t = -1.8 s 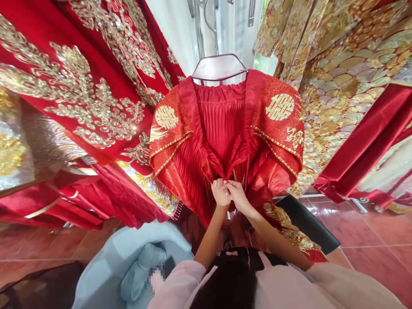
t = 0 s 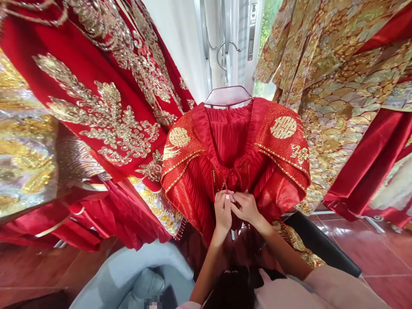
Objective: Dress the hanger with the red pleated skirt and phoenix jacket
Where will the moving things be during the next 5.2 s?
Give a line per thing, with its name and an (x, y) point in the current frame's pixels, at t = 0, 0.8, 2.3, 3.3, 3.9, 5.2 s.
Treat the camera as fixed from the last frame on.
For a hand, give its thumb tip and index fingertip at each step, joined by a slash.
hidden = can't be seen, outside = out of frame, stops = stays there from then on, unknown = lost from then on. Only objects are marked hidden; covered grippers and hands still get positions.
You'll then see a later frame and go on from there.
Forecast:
left hand: (226, 194)/(233, 202) (225, 202)/(230, 208) (195, 195)/(189, 193) (182, 166)/(183, 170) (229, 160)/(228, 160) (230, 134)/(225, 142)
right hand: (227, 201)/(228, 205) (223, 195)/(221, 197) (230, 200)/(233, 206) (268, 164)/(262, 155) (243, 154)/(239, 154) (232, 135)/(225, 134)

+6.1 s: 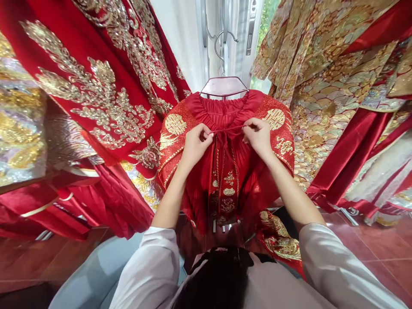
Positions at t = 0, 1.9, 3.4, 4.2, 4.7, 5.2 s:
red pleated skirt: (225, 161) (223, 153) (224, 143) stops
red jacket with gold phoenix embroidery: (279, 240) (279, 240) (279, 240) (283, 236) (239, 236) (202, 218)
left hand: (210, 135)/(208, 137) (187, 93)/(178, 108) (201, 184)/(176, 178) (257, 228)/(255, 221) (212, 262)/(204, 269) (161, 222)/(147, 241)
right hand: (244, 128)/(246, 130) (263, 96)/(277, 106) (275, 200)/(279, 197) (253, 242)/(250, 225) (243, 214)/(228, 212) (217, 198)/(221, 200)

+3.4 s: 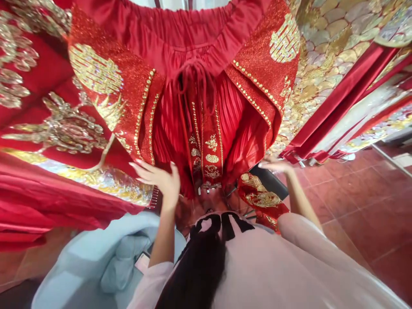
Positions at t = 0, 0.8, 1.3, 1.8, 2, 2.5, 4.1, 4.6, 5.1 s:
red jacket with gold phoenix embroidery: (261, 199) (267, 199) (235, 228) (186, 210) (182, 192) (180, 200) (161, 146) (173, 128) (141, 134)
left hand: (176, 162)/(139, 159) (242, 195)/(239, 186) (206, 267)/(196, 265) (122, 231)/(110, 254) (118, 214)/(118, 214) (144, 176)/(148, 173) unknown
right hand: (258, 165)/(260, 161) (239, 207)/(236, 193) (231, 188)/(214, 189) (199, 176)/(205, 177) (199, 142)/(205, 148) (158, 166)/(170, 161) (139, 44)/(154, 68) (188, 20)/(206, 65) (158, 45)/(178, 80)

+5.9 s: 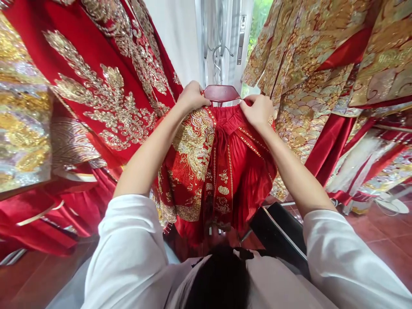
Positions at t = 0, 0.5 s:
right hand: (241, 99)/(244, 103) (224, 104)/(222, 111)

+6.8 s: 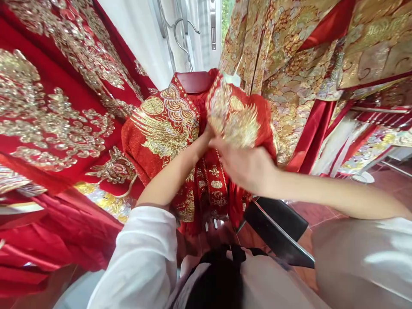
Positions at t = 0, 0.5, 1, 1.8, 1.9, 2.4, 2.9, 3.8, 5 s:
red jacket with gold phoenix embroidery: (203, 142) (203, 149) (200, 144) (207, 142) (208, 143) (208, 139) (209, 141) (211, 142) (204, 138)
right hand: (229, 153)/(214, 142) (220, 102)/(219, 80) (212, 74)/(221, 87) unknown

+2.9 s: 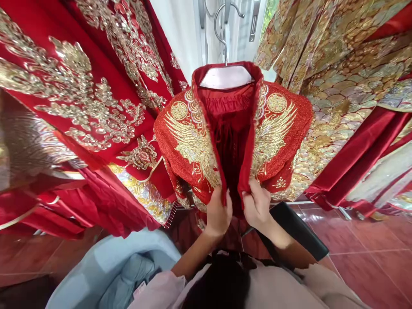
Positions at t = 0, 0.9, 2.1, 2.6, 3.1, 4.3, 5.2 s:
left hand: (224, 191)/(223, 180) (226, 202)/(228, 202) (214, 205)/(212, 207) (223, 207)/(219, 202) (224, 206)/(220, 201) unknown
right hand: (240, 184)/(231, 183) (228, 195)/(226, 186) (238, 206)/(240, 203) (228, 211)/(232, 203) (229, 212)/(233, 204) (221, 205)/(223, 212) (224, 205)/(225, 211)

